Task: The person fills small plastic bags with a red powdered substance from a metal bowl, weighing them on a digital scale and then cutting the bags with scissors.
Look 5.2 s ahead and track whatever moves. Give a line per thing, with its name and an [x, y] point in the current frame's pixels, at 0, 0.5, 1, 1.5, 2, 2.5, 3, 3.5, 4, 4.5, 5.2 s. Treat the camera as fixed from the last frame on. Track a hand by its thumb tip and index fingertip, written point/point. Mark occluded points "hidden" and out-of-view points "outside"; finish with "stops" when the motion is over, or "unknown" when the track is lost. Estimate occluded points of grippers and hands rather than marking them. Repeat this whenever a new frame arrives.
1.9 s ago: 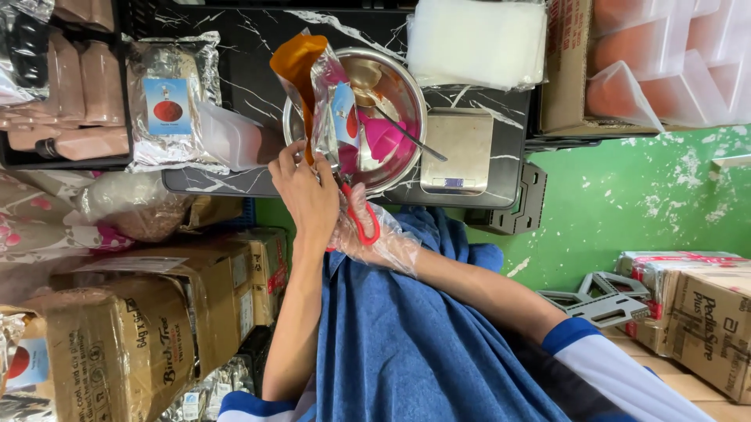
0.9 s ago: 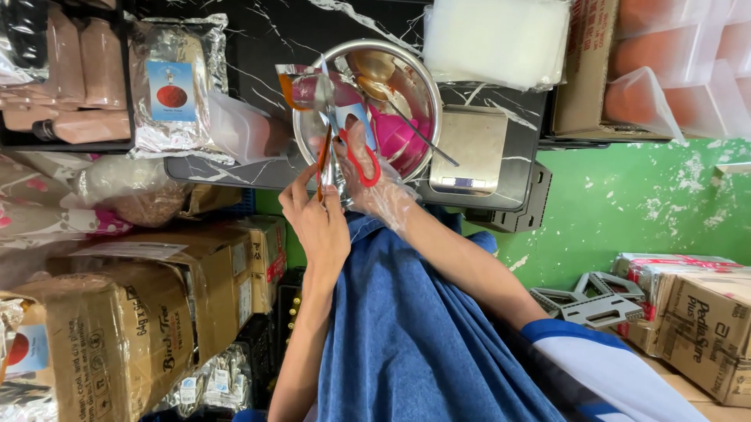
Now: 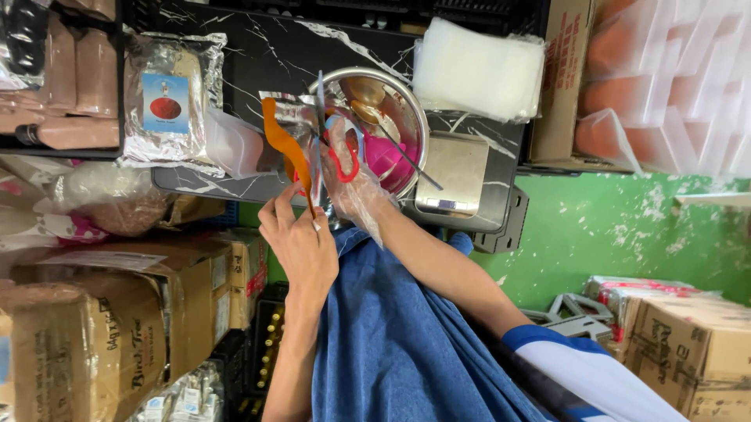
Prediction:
red-handled scissors: [329, 138] [323, 142] [296, 138] [348, 107] [316, 46] [308, 75] [323, 66] stops
foil pouch top strip, orange inside: [291, 147] [278, 139] outside outside outside outside outside outside outside hidden hidden
small clear bag of red powder: [238, 145] [238, 145] [238, 145] [238, 145] [238, 145] [238, 132] [248, 111] [261, 116] [261, 116] [262, 114] [237, 123]
long-handled metal ladle: [399, 149] [399, 149] [399, 149] [399, 149] [399, 149] [399, 149] [399, 149] [399, 149] [414, 115] [441, 109] [356, 148]
left hand: [315, 209]/[322, 209] [217, 231]/[208, 201] outside outside [237, 192]/[194, 129] [259, 161]/[218, 89] [269, 135]/[244, 72] [267, 170]/[222, 73] [281, 177]/[235, 82] [285, 143]/[260, 78] [266, 148]/[228, 85]
right hand: [340, 125]/[324, 126] [316, 149]/[273, 150] [206, 176]/[211, 192] [273, 134]/[267, 136] [307, 45]/[287, 28] [279, 41]/[281, 31] [384, 126]/[389, 118] [425, 131]/[430, 121] [418, 128]/[414, 123] [436, 97]/[417, 104] [335, 129]/[329, 142]

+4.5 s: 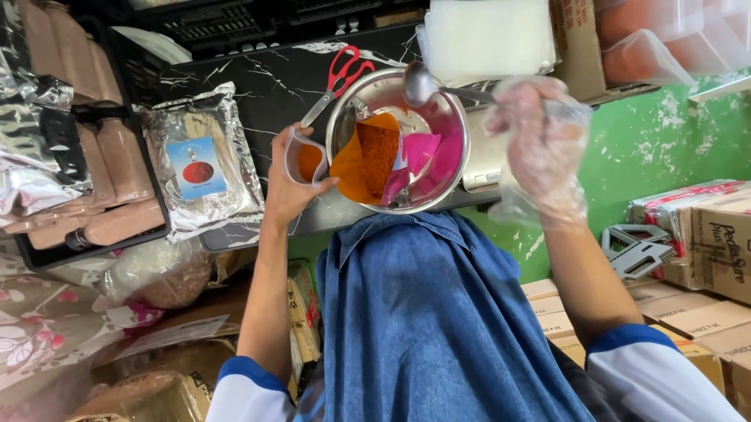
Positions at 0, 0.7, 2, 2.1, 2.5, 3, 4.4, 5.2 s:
small clear bag of red powder: [307, 161] [286, 176] [299, 168] [305, 167] [331, 151] [324, 152] [551, 202] [552, 135]
long-handled metal ladle: [487, 98] [402, 161] [471, 141] [484, 139] [421, 158] [374, 161] hidden hidden
left hand: [339, 181]/[297, 126] [320, 191]/[269, 144] [335, 182]/[287, 132] [339, 180]/[295, 130] [358, 170]/[308, 117] [353, 169]/[300, 116] [581, 242]/[581, 144] [538, 194]/[501, 98]
right hand: [518, 92]/[485, 104] [396, 153]/[390, 167] [538, 114]/[507, 128] [568, 113]/[533, 127] [475, 225]/[487, 162] [381, 161]/[375, 159] [535, 208]/[529, 183] [629, 151]/[634, 120]

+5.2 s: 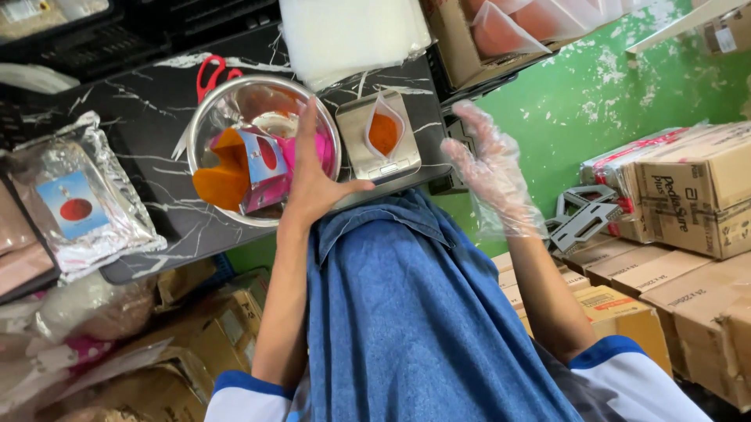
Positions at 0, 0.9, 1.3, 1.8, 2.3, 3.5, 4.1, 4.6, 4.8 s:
small clear bag of red powder: [384, 131] [384, 131] [386, 128] [322, 263] [73, 299] [157, 204] [188, 191] [164, 187] [161, 193]
long-handled metal ladle: hidden hidden hidden hidden [243, 181] [264, 172] [201, 192] [246, 167] [250, 170]
left hand: [379, 193]/[317, 102] [413, 174]/[368, 86] [402, 143]/[370, 110] [360, 245]/[300, 190] [180, 273]/[138, 260] [166, 211]/[119, 198] [161, 217]/[133, 180] [159, 211]/[120, 185] [161, 218]/[125, 195]
right hand: [440, 142]/[451, 107] [460, 162]/[472, 126] [458, 165]/[477, 125] [346, 171]/[337, 133] [215, 191]/[228, 192] [292, 170]/[287, 172] [211, 178]/[215, 184] [280, 157]/[273, 153] [276, 170]/[276, 172]

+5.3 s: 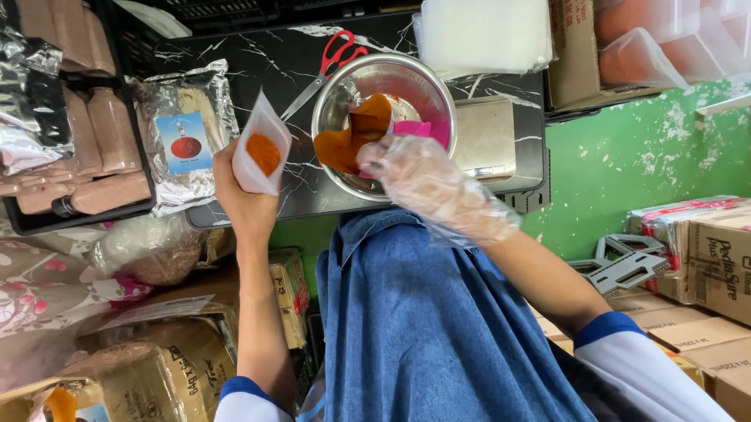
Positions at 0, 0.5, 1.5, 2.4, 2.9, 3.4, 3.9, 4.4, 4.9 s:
small clear bag of red powder: [262, 149] [485, 164] [532, 123] [532, 123] [527, 113] [531, 113] [533, 116] [533, 116] [542, 113]
long-handled metal ladle: [370, 158] [355, 174] stops
left hand: [282, 162]/[245, 139] [511, 176]/[486, 120] [494, 185]/[467, 118] [520, 176]/[550, 80] [499, 126]/[499, 114] [507, 122]/[508, 115] [509, 146]/[468, 75] [482, 131]/[477, 103] [512, 116]/[509, 118]
right hand: [384, 167]/[382, 170] [512, 141]/[500, 117] [588, 146]/[603, 111] [607, 142]/[610, 111] [581, 100]/[571, 90] [575, 107]/[579, 107] [616, 115]/[637, 83] [609, 126]/[621, 98] [585, 105]/[588, 103]

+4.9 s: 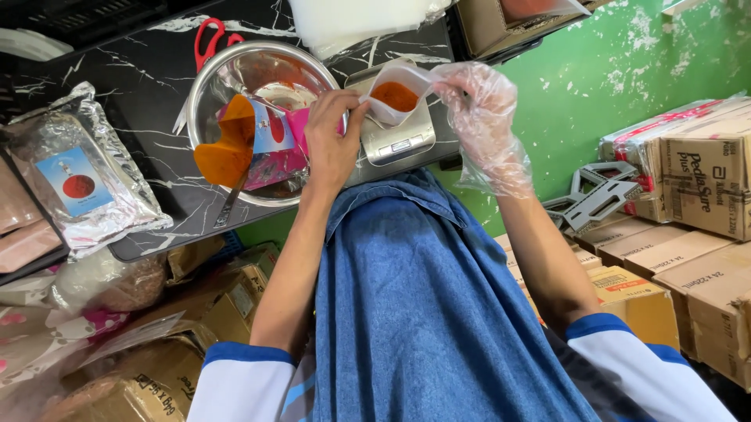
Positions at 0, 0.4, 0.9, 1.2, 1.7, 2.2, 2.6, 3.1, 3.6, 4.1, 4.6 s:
small clear bag of red powder: [395, 95] [407, 77] [401, 98] [403, 102] [403, 102] [403, 109] [385, 119] [71, 313] [151, 199] [176, 193] [171, 194]
long-handled metal ladle: [235, 192] [235, 192] [235, 192] [235, 192] [235, 192] [235, 192] [235, 192] [225, 182] [212, 168] [211, 210] [251, 177]
left hand: [365, 104]/[364, 107] [360, 94]/[359, 94] [369, 109]/[368, 109] [362, 131]/[348, 100] [347, 121]/[339, 97] [435, 150]/[352, 88] [411, 124]/[365, 81] [236, 219]/[165, 193] [182, 195]/[102, 191] [207, 185]/[163, 194] [176, 197]/[119, 199]
right hand: [433, 80]/[435, 78] [470, 56]/[476, 51] [448, 84]/[448, 83] [453, 102]/[458, 89] [473, 111]/[479, 94] [432, 113]/[437, 105] [402, 146]/[404, 143] [231, 209]/[225, 177] [191, 177]/[201, 180] [190, 221]/[187, 217] [246, 163]/[254, 177]

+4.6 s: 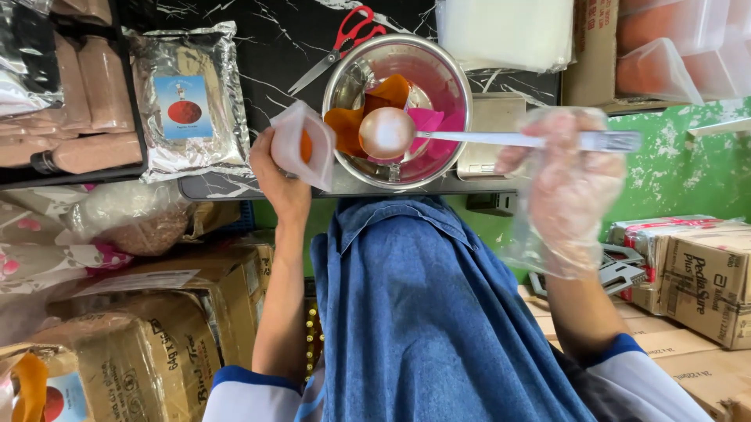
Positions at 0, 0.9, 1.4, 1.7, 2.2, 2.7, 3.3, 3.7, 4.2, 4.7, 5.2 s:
small clear bag of red powder: [303, 144] [327, 143] [303, 131] [305, 130] [255, 140] [233, 143] [557, 131] [537, 132] [565, 125] stops
long-handled metal ladle: [493, 138] [405, 150] [486, 140] [487, 144] [425, 131] [373, 149] [421, 154] [459, 157] stops
left hand: [315, 147]/[270, 131] [289, 145]/[280, 120] [291, 142]/[258, 118] [294, 140]/[260, 117] [272, 148]/[226, 138] [287, 142]/[236, 120] [536, 172]/[540, 113] [528, 157]/[534, 112] [506, 160]/[487, 104] [517, 154]/[509, 116] [531, 163]/[525, 144]
right hand: [562, 118]/[527, 136] [440, 130]/[424, 143] [554, 124]/[522, 144] [558, 127]/[529, 143] [439, 140]/[435, 142] [379, 158]/[381, 158] [622, 133]/[593, 105] [560, 129]/[560, 111] [680, 134]/[653, 110] [672, 127]/[662, 103] [636, 109]/[637, 83]

